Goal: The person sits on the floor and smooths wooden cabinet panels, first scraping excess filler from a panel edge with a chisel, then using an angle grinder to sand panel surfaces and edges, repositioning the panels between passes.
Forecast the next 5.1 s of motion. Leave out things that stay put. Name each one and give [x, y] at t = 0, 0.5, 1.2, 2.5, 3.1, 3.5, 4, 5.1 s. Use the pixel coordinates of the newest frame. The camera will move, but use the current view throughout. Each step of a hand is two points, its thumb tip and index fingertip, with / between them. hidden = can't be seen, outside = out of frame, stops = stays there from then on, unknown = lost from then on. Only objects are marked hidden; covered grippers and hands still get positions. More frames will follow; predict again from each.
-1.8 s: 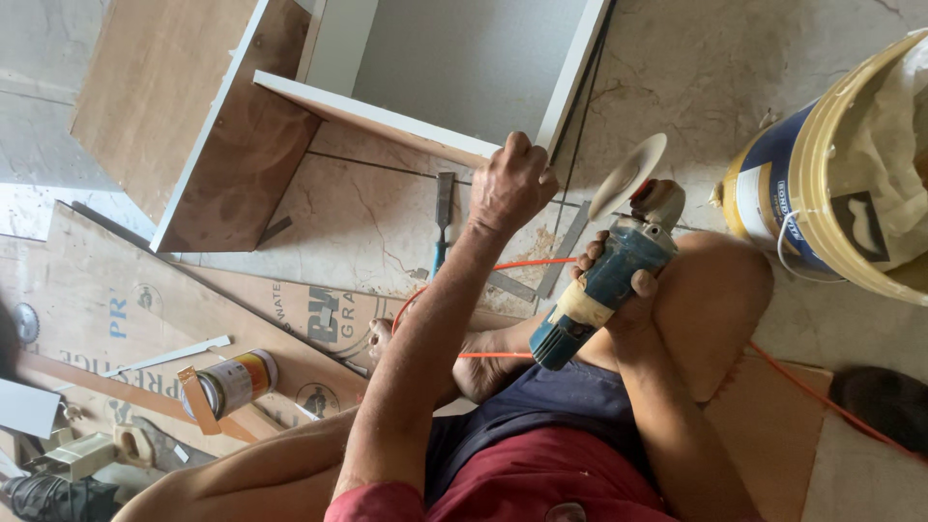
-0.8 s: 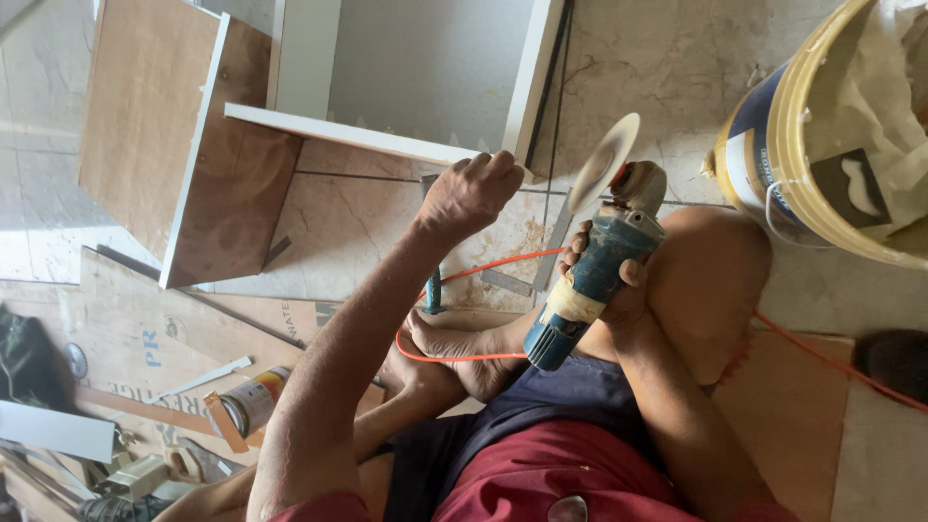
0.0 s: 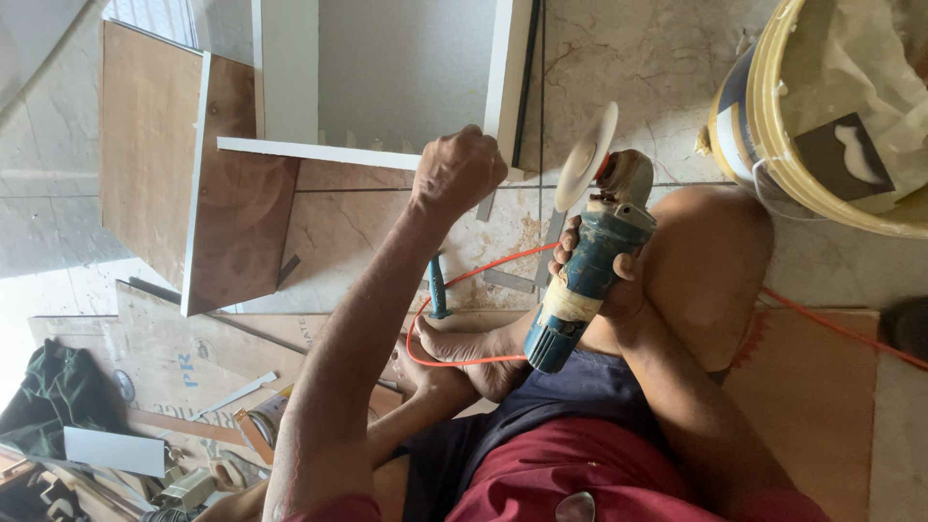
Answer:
blue angle grinder with sanding disc: [592, 261] [571, 261] [553, 265] [551, 267] [552, 265] [574, 259] [579, 254] [589, 241]
left hand: [493, 150]/[483, 158] [494, 237]/[499, 250] [575, 313]/[526, 255] [571, 319]/[531, 258] [569, 317]/[538, 262] [521, 256]/[509, 225] [501, 170]/[492, 158] [549, 304]/[549, 278]
right hand: [621, 263]/[574, 224] [588, 261]/[551, 230] [555, 269]/[533, 249] [554, 275]/[531, 253] [553, 275]/[533, 254] [587, 258]/[558, 224] [597, 251]/[563, 218] [613, 241]/[574, 208]

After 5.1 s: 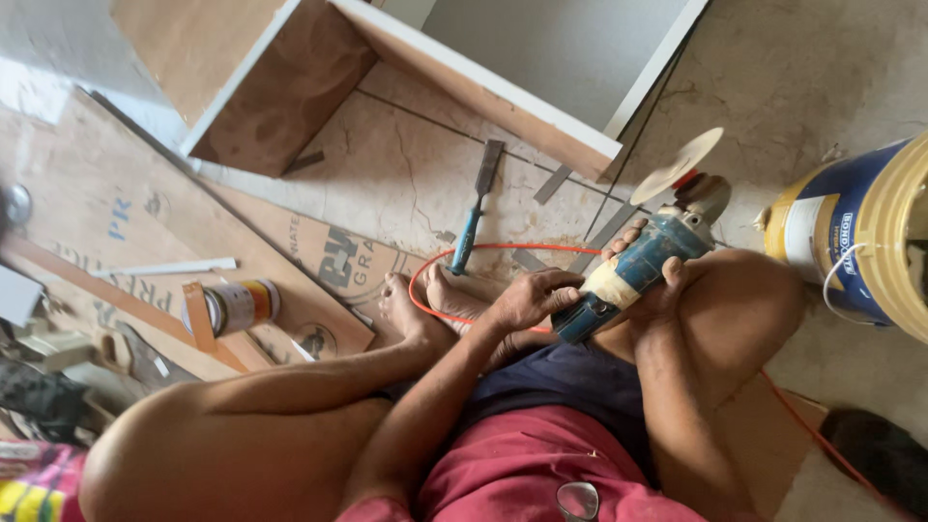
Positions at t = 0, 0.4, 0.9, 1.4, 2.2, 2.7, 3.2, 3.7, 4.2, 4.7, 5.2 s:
blue angle grinder with sanding disc: [647, 258] [653, 256] [656, 258] [660, 255] [516, 217] [362, 239] [352, 224] [338, 215] [343, 228] [354, 230] [353, 226]
plywood drawer with stamped bottom: [529, 58] [529, 58] [529, 58] [529, 58] [529, 58] [529, 58] [529, 58] [529, 58] [534, 15] outside outside
left hand: [579, 300]/[581, 279] [570, 342]/[592, 281] [581, 335]/[589, 283] [582, 324]/[594, 275] [475, 296]/[472, 238] [373, 293]/[377, 249] [364, 266]/[334, 234] [355, 262]/[323, 235] [362, 262]/[314, 233] [368, 264]/[321, 237] [354, 248]/[316, 225]
right hand: [676, 265]/[642, 224] [693, 259]/[654, 219] [691, 254]/[654, 215] [695, 254]/[658, 215] [547, 223]/[504, 193] [366, 227]/[354, 197] [414, 313]/[408, 278] [476, 321]/[474, 288] [489, 152]/[487, 112] [499, 89]/[515, 63] outside

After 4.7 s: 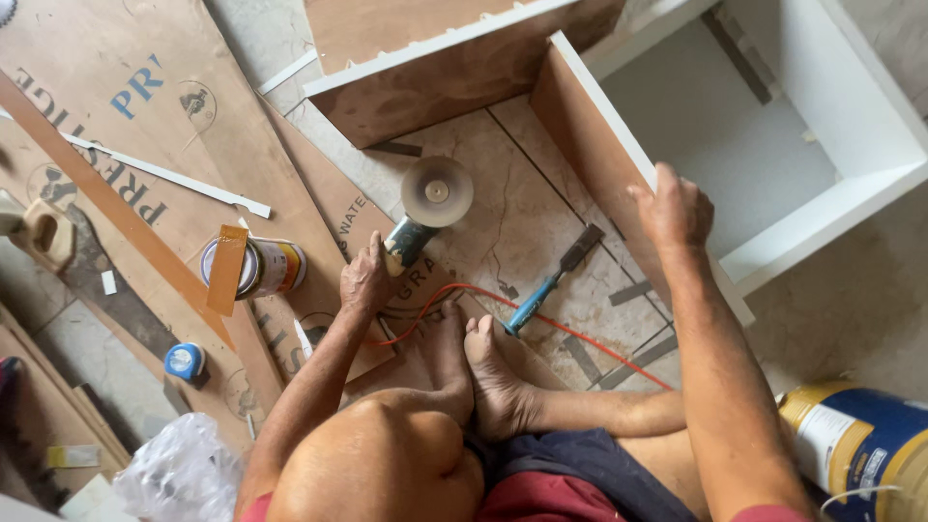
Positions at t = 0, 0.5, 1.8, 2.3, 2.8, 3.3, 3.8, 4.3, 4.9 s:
plywood drawer with stamped bottom: [732, 138] [813, 189] outside outside [878, 150] [879, 146] [831, 150] [699, 163] [656, 137]
left hand: [409, 274]/[373, 226] [404, 254]/[377, 214] [396, 285]/[365, 234] [398, 285]/[364, 236] [407, 279]/[375, 224] [405, 281]/[375, 224] [406, 278]/[375, 222] [405, 279]/[376, 229] [398, 284]/[376, 228]
right hand: [629, 189]/[656, 176] [900, 154]/[921, 129] [811, 137]/[792, 118] [766, 204]/[739, 170] [472, 306]/[413, 324] [467, 302]/[405, 324] [478, 304]/[443, 320] [466, 312]/[423, 308] [470, 308]/[419, 323]

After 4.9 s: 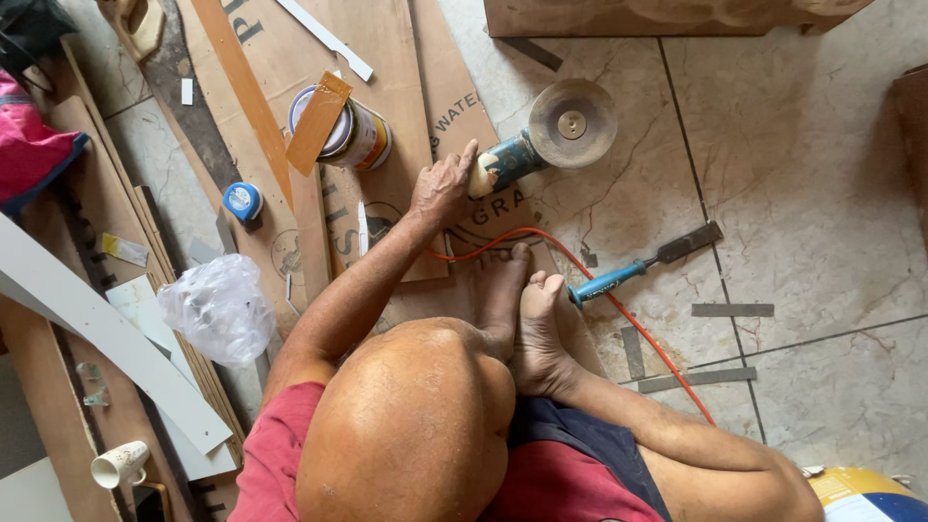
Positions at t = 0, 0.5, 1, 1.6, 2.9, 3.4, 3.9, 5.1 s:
plywood drawer with stamped bottom: [915, 160] outside outside outside outside outside outside outside
plywood drawer with notched, sanded front: [660, 16] [660, 16] [660, 16] [660, 16] [660, 16] [660, 16] [660, 16] outside
left hand: [473, 204]/[473, 136] [476, 207]/[470, 135] [463, 211]/[459, 142] [462, 210]/[455, 143] [463, 202]/[453, 125] [473, 201]/[464, 133] [480, 199]/[471, 136] outside
right hand: [561, 269]/[491, 258] [558, 285]/[520, 297] [554, 269]/[516, 281] [576, 270]/[544, 277] outside unknown

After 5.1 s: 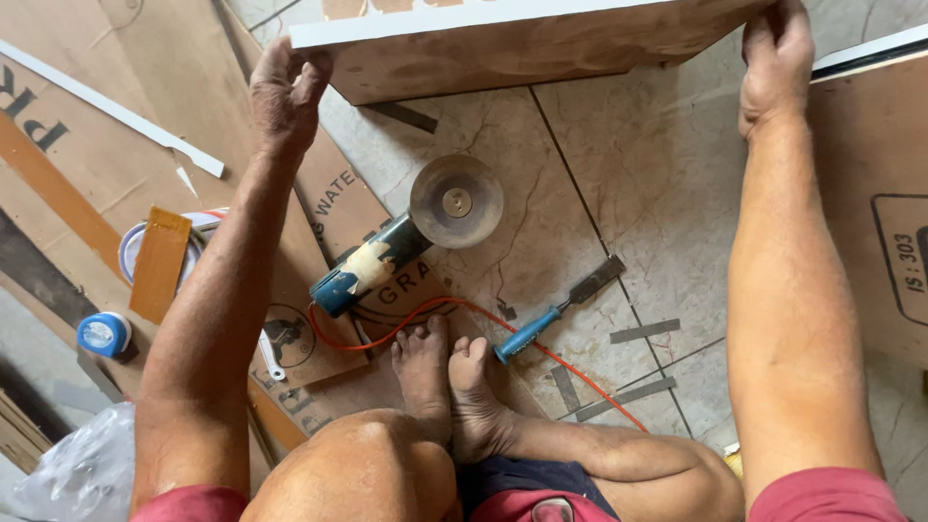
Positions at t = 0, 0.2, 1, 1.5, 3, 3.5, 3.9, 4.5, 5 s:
blue angle grinder with sanding disc: [396, 246] [396, 246] [396, 246] [396, 246] [407, 275] outside outside outside [670, 502]
plywood drawer with notched, sanded front: [529, 41] [536, 28] [566, 78] [590, 53] [573, 85] stops
left hand: [331, 35]/[325, 11] [327, 39]/[324, 11] outside outside [388, 334]/[382, 268] outside outside [433, 378]/[436, 283] [530, 436]/[521, 363]
right hand: outside outside outside outside [529, 373]/[530, 345] outside outside outside/[690, 421] outside/[623, 400]

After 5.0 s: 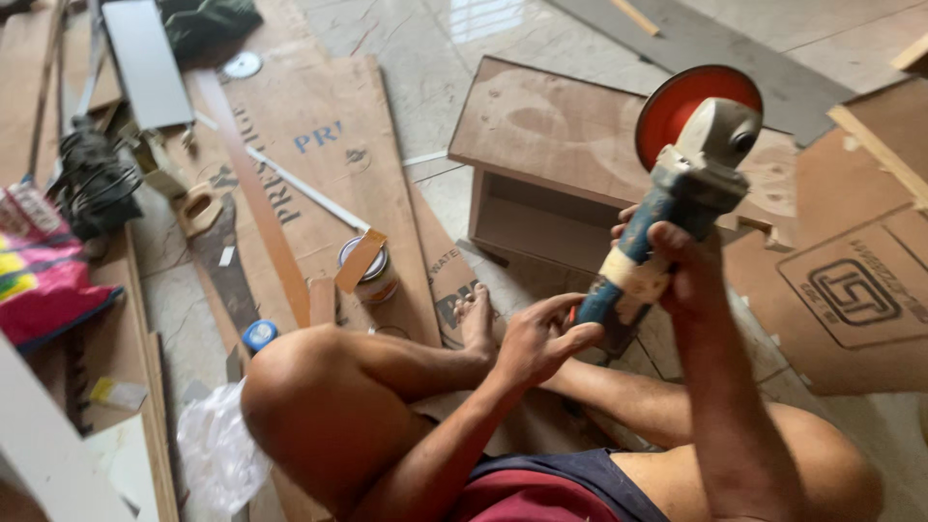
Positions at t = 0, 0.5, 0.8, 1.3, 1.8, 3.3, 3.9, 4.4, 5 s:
blue angle grinder with sanding disc: [661, 220] [586, 121] [575, 107] [532, 110] [490, 86] [463, 93] [471, 94] [461, 100] [462, 106]
left hand: [596, 335]/[583, 301] [614, 173]/[612, 159] [594, 150]/[599, 140] [548, 152]/[556, 145] [473, 145]/[497, 154] [446, 150]/[467, 157] [454, 144]/[474, 152] [447, 153]/[467, 158] [447, 153]/[466, 160]
right hand: [660, 228]/[638, 209] [585, 84]/[564, 102] [580, 72]/[562, 92] [536, 76]/[517, 97] [472, 68]/[463, 81] [435, 72]/[429, 86] [446, 73]/[438, 88] [432, 81]/[424, 100] [432, 83]/[425, 102]

